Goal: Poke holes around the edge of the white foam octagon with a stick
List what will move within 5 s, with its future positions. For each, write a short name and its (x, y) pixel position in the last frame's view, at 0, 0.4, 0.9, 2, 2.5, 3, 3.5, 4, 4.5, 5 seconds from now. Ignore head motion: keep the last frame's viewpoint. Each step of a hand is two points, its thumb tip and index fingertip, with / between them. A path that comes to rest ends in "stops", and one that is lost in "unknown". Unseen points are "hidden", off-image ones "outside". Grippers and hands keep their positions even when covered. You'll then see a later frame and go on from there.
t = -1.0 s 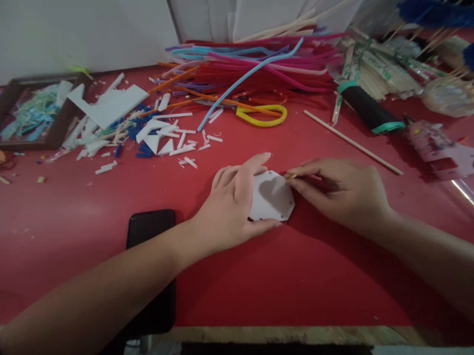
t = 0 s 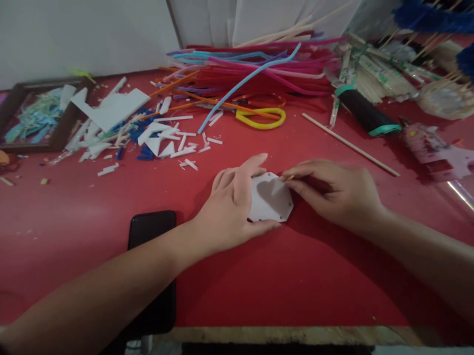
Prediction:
white foam octagon: (269, 197) (265, 198) (287, 202) (298, 183) (300, 177) (300, 177) (300, 177) (295, 182) stops
short wooden stick: (289, 177) (336, 144) (302, 160) (324, 152) hidden hidden hidden hidden hidden hidden
long wooden stick: (350, 145) (350, 145) (350, 145) (350, 145) (350, 145) (352, 144) (328, 148) (302, 153) stops
light blue pipe cleaner: (246, 79) (246, 79) (246, 79) (246, 79) (246, 79) (246, 79) (243, 90) (241, 97) stops
pile of white and blue scraps: (164, 138) (164, 138) (164, 138) (164, 138) (160, 144) (148, 141) (138, 138) (114, 140) stops
left hand: (277, 225)/(268, 164) (280, 237)/(254, 152) (288, 239)/(289, 164) (250, 179)/(227, 117) (172, 139)/(174, 126) (220, 171)/(216, 142) (221, 152)/(219, 130) (192, 136)/(187, 119) (206, 141)/(206, 125) (211, 132)/(208, 114)
right hand: (292, 180)/(285, 180) (326, 141)/(335, 144) (304, 158)/(303, 155) (311, 157)/(305, 159) (348, 143)/(348, 155) (343, 149)/(341, 158) unknown

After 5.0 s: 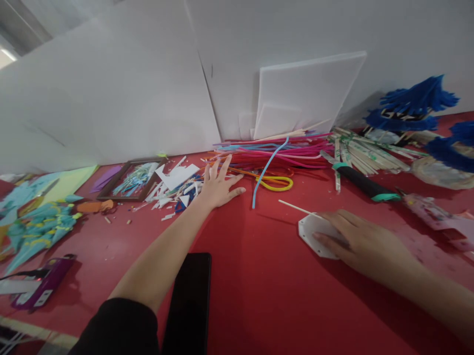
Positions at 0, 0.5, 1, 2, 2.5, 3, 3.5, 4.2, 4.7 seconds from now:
white foam octagon: (321, 237) (320, 237) (320, 237) (312, 234) stops
long wooden stick: (313, 214) (312, 214) (311, 213) (315, 214) (356, 198) (359, 201) (352, 193) (299, 213) (283, 225)
pile of white and blue scraps: (184, 195) (171, 191) (172, 192) (177, 190) (177, 190) (169, 188) (175, 190) stops
left hand: (243, 189)/(242, 175) (217, 186)/(213, 173) (217, 184)/(219, 175) (250, 191)/(242, 196) (242, 226)/(239, 198) (201, 189)/(193, 173) (241, 183)/(228, 196) (305, 204)/(301, 213) (286, 208)/(289, 221)
right hand: (316, 232)/(314, 222) (315, 232)/(313, 222) (316, 230)/(313, 223) (322, 225)/(313, 220) (364, 204)/(351, 199) (366, 201)/(356, 205) (357, 202)/(346, 200) (329, 237)/(317, 232) (312, 249)/(301, 210)

